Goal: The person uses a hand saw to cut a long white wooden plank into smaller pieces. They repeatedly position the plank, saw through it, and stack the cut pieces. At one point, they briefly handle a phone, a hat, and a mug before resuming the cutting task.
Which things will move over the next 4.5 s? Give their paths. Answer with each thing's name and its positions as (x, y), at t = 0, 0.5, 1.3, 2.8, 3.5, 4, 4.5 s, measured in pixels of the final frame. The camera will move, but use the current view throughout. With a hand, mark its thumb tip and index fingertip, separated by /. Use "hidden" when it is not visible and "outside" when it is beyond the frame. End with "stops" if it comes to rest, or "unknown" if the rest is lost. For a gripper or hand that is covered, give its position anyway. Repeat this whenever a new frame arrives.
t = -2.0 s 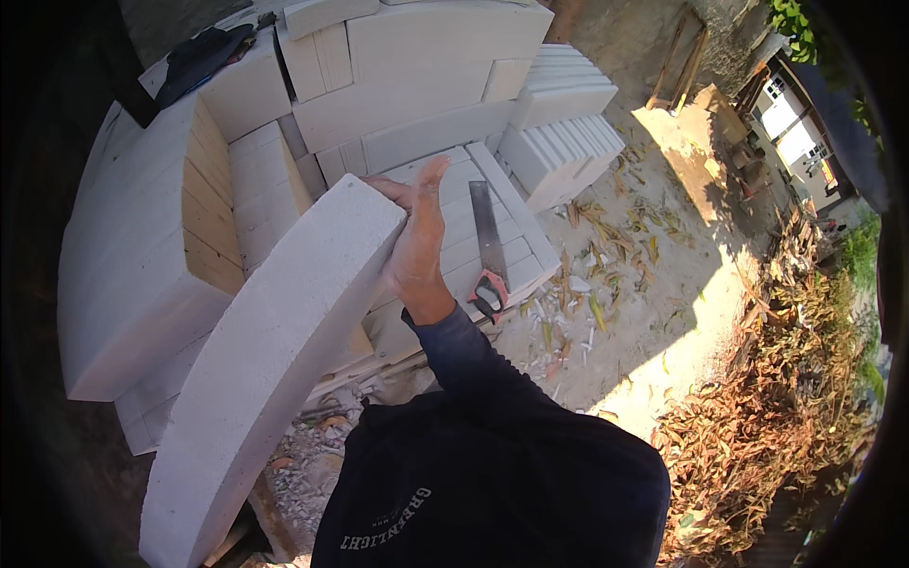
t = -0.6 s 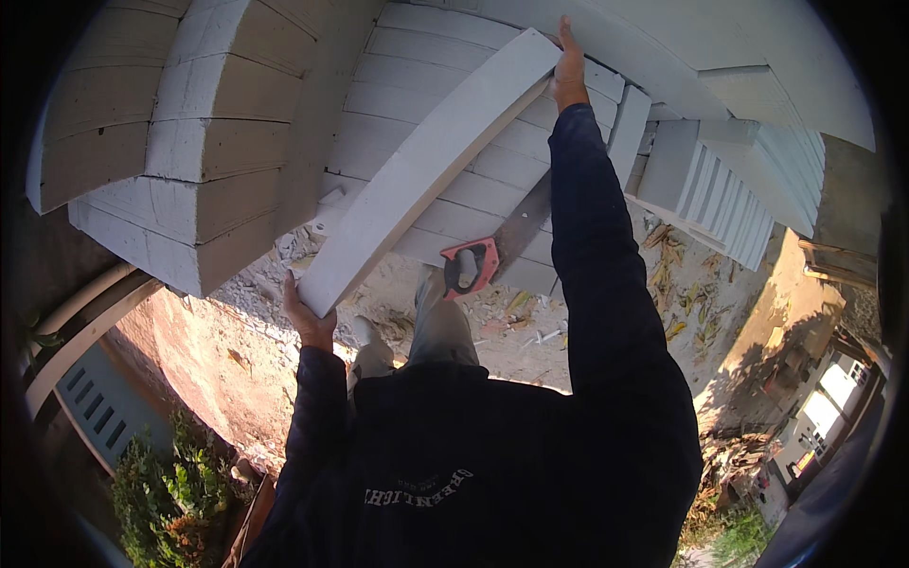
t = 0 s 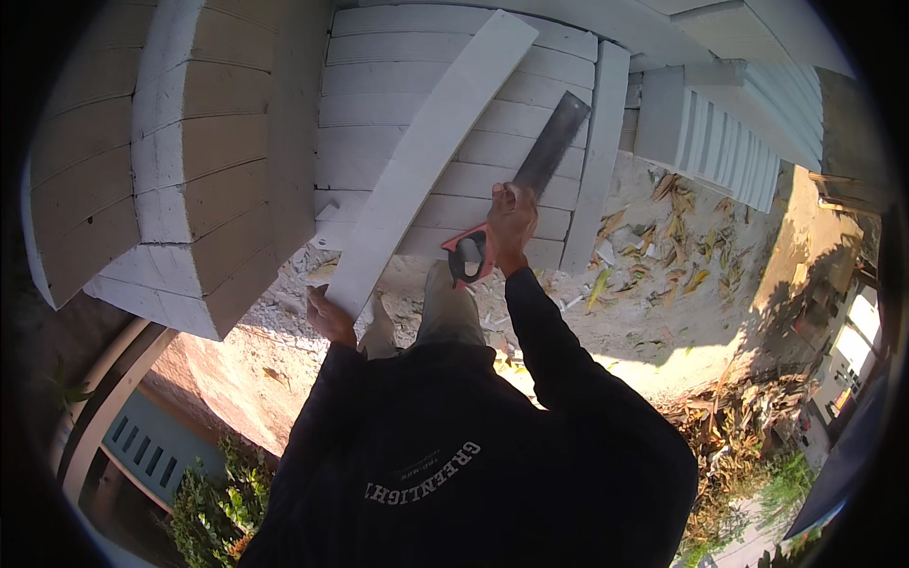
long white block: (422, 149) (418, 148) (420, 167) (414, 197) (411, 202) stops
hand saw with red handle: (528, 182) (514, 199) (472, 331) (351, 344) stops
left hand: (314, 285)/(326, 283) (374, 283)/(339, 239) (398, 277)/(369, 244) (397, 243)/(396, 208) (398, 248)/(398, 215) stops
right hand: (492, 190)/(507, 185) (452, 251)/(464, 241) (448, 363)/(459, 348) (337, 373)/(355, 363) (333, 377)/(354, 367) stops

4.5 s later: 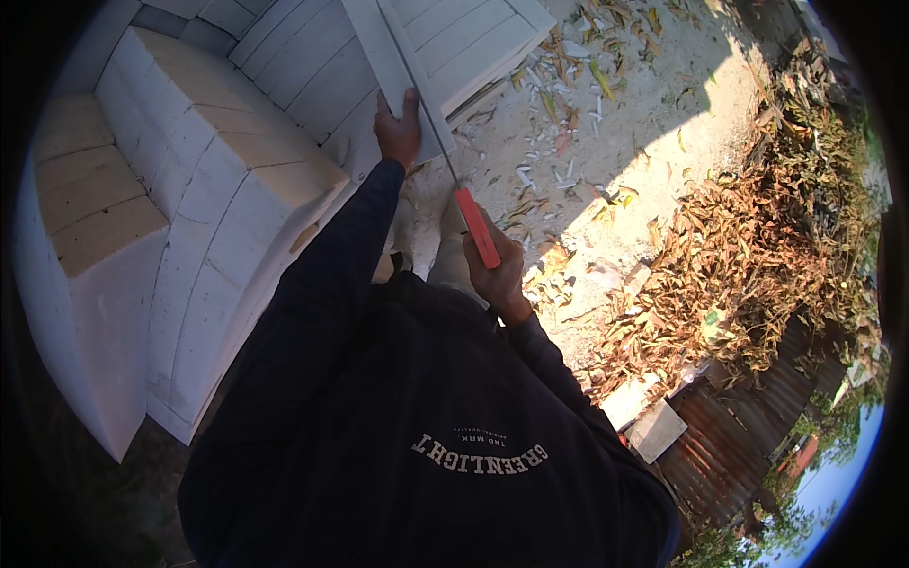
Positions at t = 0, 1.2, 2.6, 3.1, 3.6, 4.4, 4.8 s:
hand saw with red handle: (440, 145) (437, 139) (440, 143) (437, 140) (437, 135) (433, 120) (432, 131)
left hand: (410, 91)/(397, 88) (409, 91)/(395, 88) (411, 91)/(397, 87) (406, 92)/(393, 88) (394, 95)/(391, 90) (392, 94)/(388, 92) (384, 91)/(391, 97)
right hand: (469, 235)/(477, 201) (468, 229)/(470, 195) (471, 233)/(472, 197) (468, 227)/(468, 189) (467, 221)/(466, 185) (464, 209)/(462, 181) (465, 221)/(464, 184)

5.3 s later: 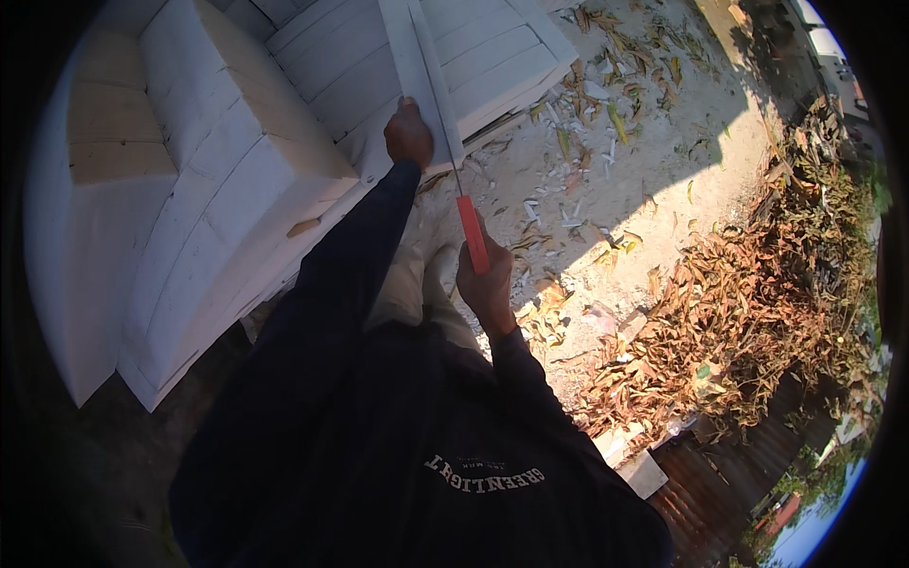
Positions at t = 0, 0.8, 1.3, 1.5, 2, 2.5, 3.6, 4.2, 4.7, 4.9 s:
hand saw with red handle: (450, 153) (450, 137) (451, 151) (450, 119) (448, 119) (453, 141) (458, 153) stops
right hand: (469, 229)/(470, 212) (469, 214)/(467, 206) (469, 229)/(469, 234) (466, 207)/(464, 208) (470, 209)/(467, 206) (475, 220)/(472, 197) (476, 242)/(476, 231) (477, 243)/(478, 228) (478, 243)/(477, 252) (475, 246)/(477, 241)

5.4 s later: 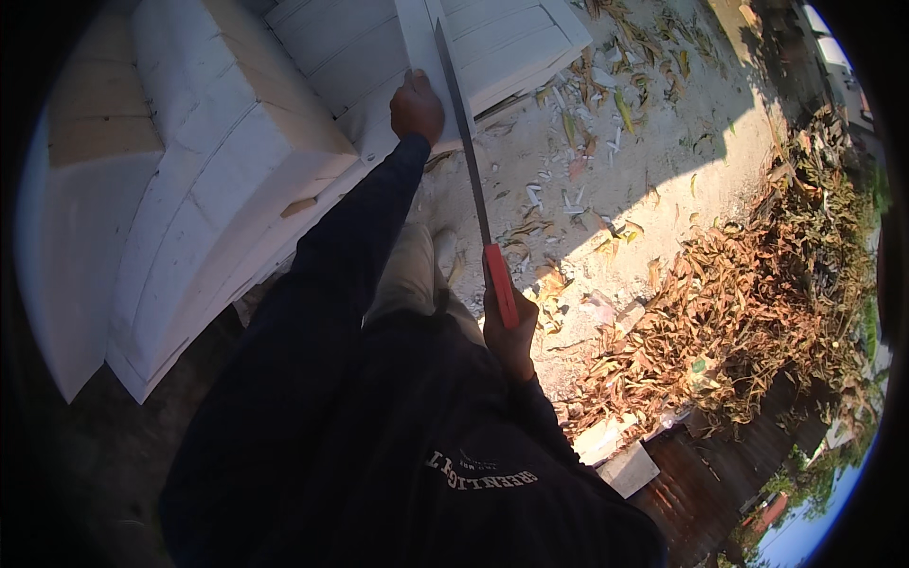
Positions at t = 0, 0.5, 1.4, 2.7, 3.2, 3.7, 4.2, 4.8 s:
hand saw with red handle: (477, 192) (467, 119) (463, 109) (479, 192) (474, 136) (470, 128) (475, 168) (468, 108)
right hand: (488, 257)/(489, 269) (485, 218)/(484, 221) (487, 208)/(483, 203) (494, 269)/(494, 252) (492, 238)/(492, 219) (495, 229)/(495, 229) (490, 236)/(490, 236) (490, 195)/(490, 165)

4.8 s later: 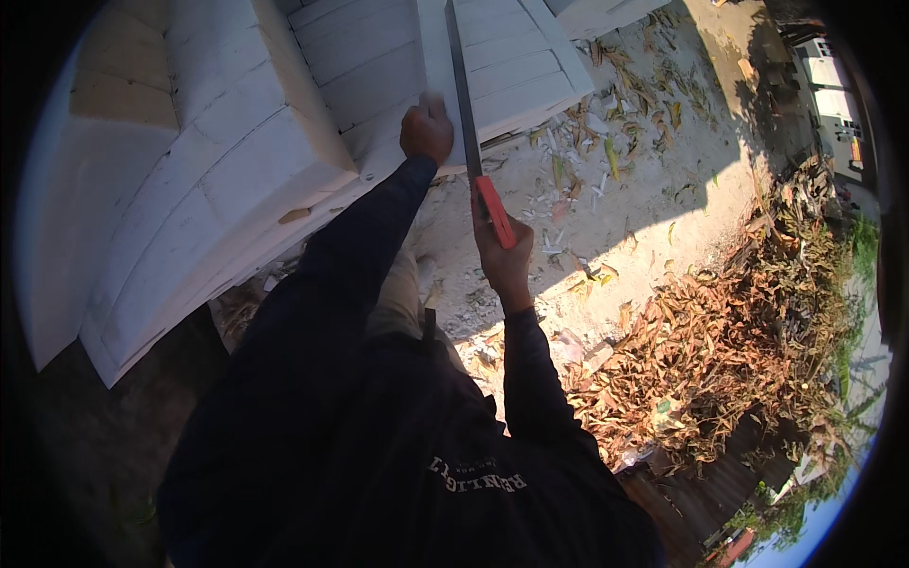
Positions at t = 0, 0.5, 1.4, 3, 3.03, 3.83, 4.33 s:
long white block: (439, 62) (439, 81) (435, 70) (437, 46) stops
hand saw with red handle: (470, 139) (468, 159) (471, 199) (458, 158) stops
right hand: (481, 225)/(484, 197) (480, 238)/(481, 249) (479, 270)/(478, 263) (466, 253)/(473, 227) (465, 253)/(472, 227) (461, 255)/(464, 248) (462, 254)/(463, 258)

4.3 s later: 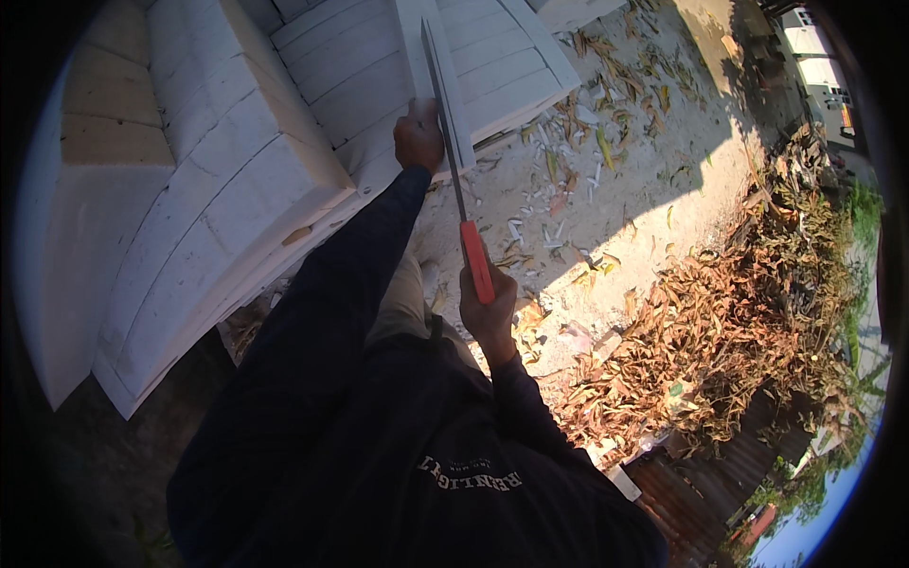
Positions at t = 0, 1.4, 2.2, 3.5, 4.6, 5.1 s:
hand saw with red handle: (454, 173) (454, 147) (453, 170) (459, 145) (454, 161) (460, 184)
right hand: (467, 265)/(468, 268) (472, 230)/(472, 238) (467, 249)/(466, 254) (481, 239)/(481, 248) (466, 251)/(469, 264) (474, 255)/(476, 264)

